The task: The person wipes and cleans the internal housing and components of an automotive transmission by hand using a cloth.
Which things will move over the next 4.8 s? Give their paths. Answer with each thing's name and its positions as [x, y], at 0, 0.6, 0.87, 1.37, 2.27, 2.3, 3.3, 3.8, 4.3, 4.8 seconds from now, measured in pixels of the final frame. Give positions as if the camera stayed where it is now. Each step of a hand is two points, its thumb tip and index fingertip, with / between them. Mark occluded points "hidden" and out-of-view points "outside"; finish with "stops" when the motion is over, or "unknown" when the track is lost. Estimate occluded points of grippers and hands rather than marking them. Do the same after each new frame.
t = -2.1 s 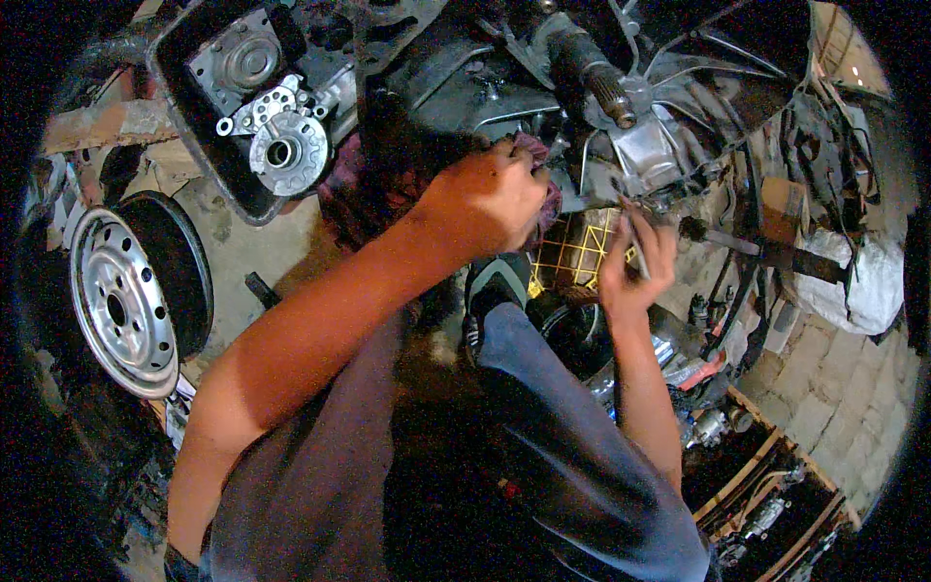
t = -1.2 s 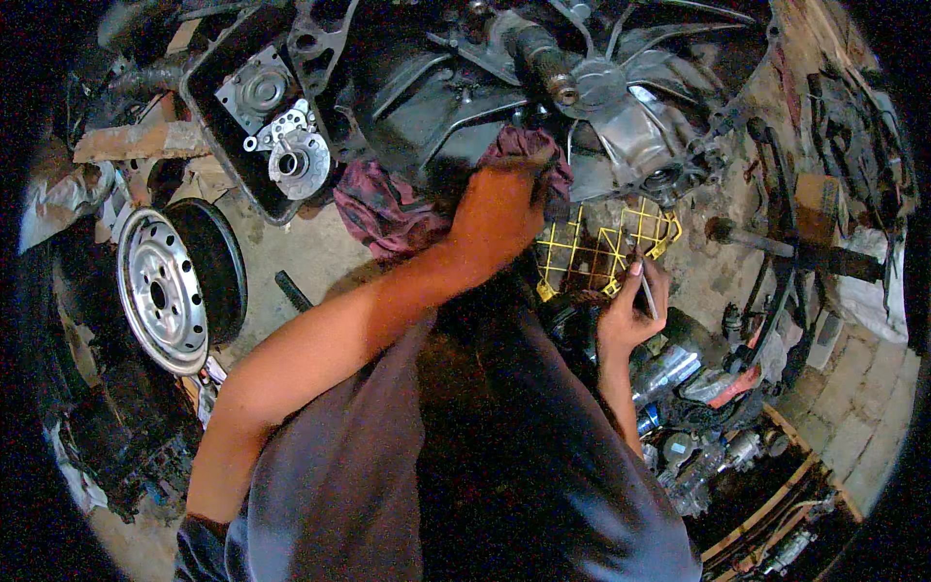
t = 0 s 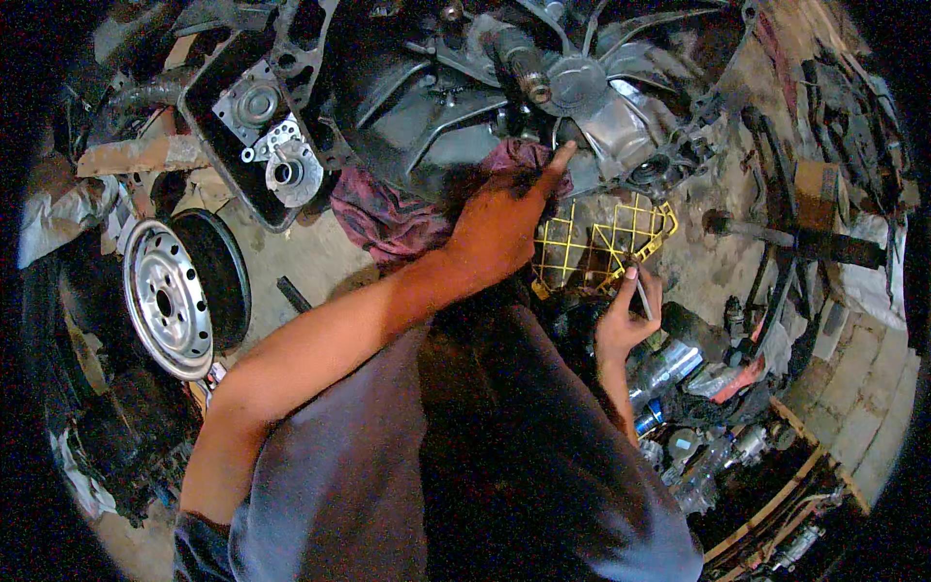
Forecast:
maroon cleaning cloth: [410, 212] [390, 212] [387, 207] [400, 210] [399, 225] [399, 224] [595, 231] [559, 219] [557, 233] [552, 232]
thin metal rod tool: [642, 292] [644, 286] [649, 281] [639, 262] [561, 224] [554, 223] hidden hidden hidden hidden
left hand: [527, 216]/[564, 141] [492, 190]/[500, 127] [496, 169]/[474, 122] [539, 200]/[540, 174] [514, 257]/[531, 226] [519, 253]/[532, 223] [483, 208]/[487, 169] [451, 115]/[451, 92] [455, 130]/[459, 99] [452, 129]/[451, 94]
right hand: [631, 269]/[633, 265] [630, 266]/[632, 259] [635, 262]/[637, 255] [626, 256]/[641, 243] [600, 265]/[603, 244] [585, 269]/[593, 241] [646, 201]/[661, 191] [576, 185]/[568, 164] [576, 225]/[573, 201] [571, 211]/[572, 188]

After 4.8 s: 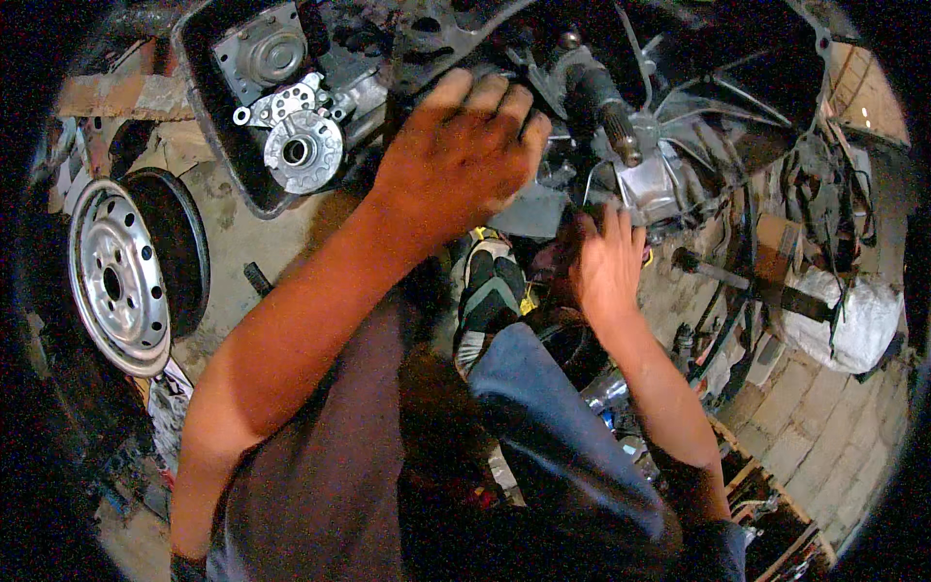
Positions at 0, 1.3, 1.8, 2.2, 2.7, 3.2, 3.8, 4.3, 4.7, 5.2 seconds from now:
maroon cleaning cloth: [559, 259] [572, 251] [564, 263] [560, 258] [566, 234] [558, 248] [554, 224] [557, 223] [563, 220] [559, 229]
left hand: [516, 151]/[534, 119] [516, 141]/[532, 117] [513, 141]/[523, 116] [521, 151]/[524, 129] [524, 154]/[524, 127] [519, 157]/[524, 130] [514, 162]/[519, 140] [514, 163]/[521, 136] stops
right hand: [582, 244]/[585, 221] [602, 206]/[610, 186] [587, 200]/[590, 183] [584, 235]/[581, 216] [588, 216]/[593, 202] [566, 234]/[576, 228] [556, 226]/[579, 197] [554, 242]/[577, 212] [552, 230]/[575, 218] [552, 251]/[578, 218]

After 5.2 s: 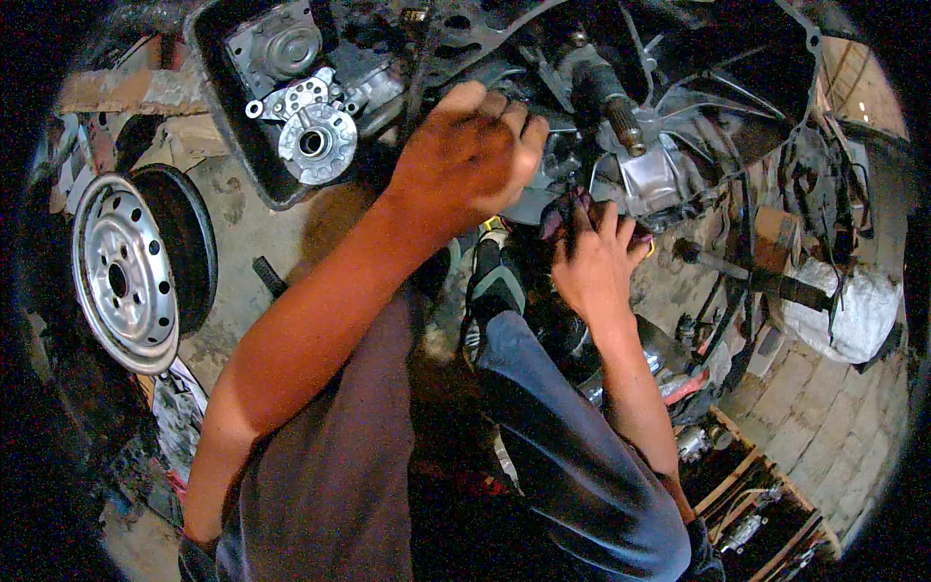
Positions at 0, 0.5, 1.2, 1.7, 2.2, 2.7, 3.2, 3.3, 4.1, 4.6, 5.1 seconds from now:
maroon cleaning cloth: [564, 218] [562, 218] [570, 248] [600, 209] [582, 222] [584, 193] [657, 196] [621, 210] [619, 192] [622, 196] [620, 200]
left hand: [521, 157]/[531, 124] [511, 155]/[531, 123] [510, 156]/[534, 124] [514, 152]/[525, 124] [513, 143]/[521, 123] [512, 145]/[520, 125] [503, 142]/[512, 122] [503, 140]/[511, 119] [497, 150]/[506, 127] [497, 148]/[508, 126] [505, 153]/[513, 125]
right hand: [558, 240]/[583, 208] [548, 229]/[575, 190] [592, 232]/[588, 211] [557, 224]/[561, 190] [507, 236]/[516, 207] [575, 228]/[580, 196] [723, 171]/[739, 158] [647, 149]/[686, 131] [561, 225]/[616, 181] [584, 221]/[647, 184] [556, 226]/[601, 189]

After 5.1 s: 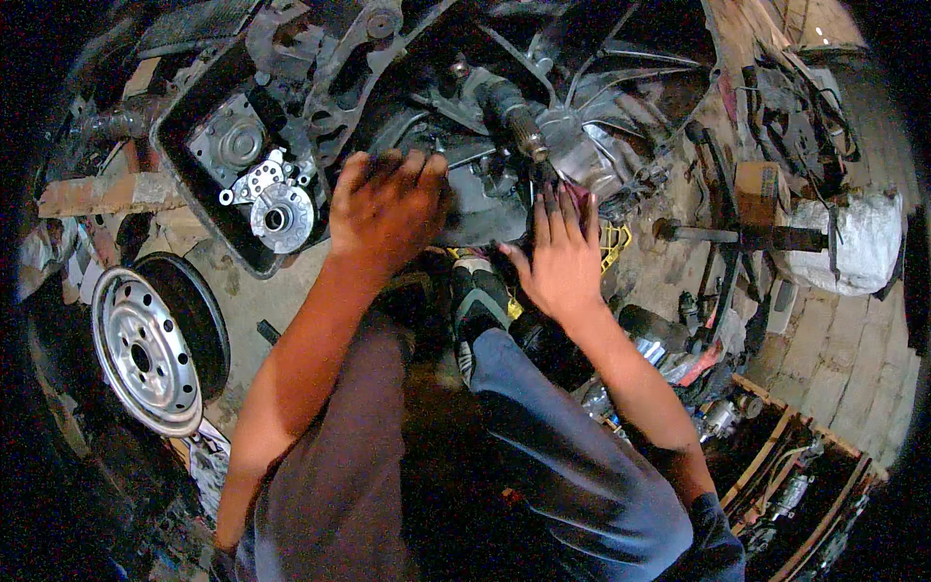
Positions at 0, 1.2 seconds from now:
maroon cleaning cloth: [567, 201] [614, 178]
right hand: [511, 241]/[547, 195] [671, 140]/[675, 101]

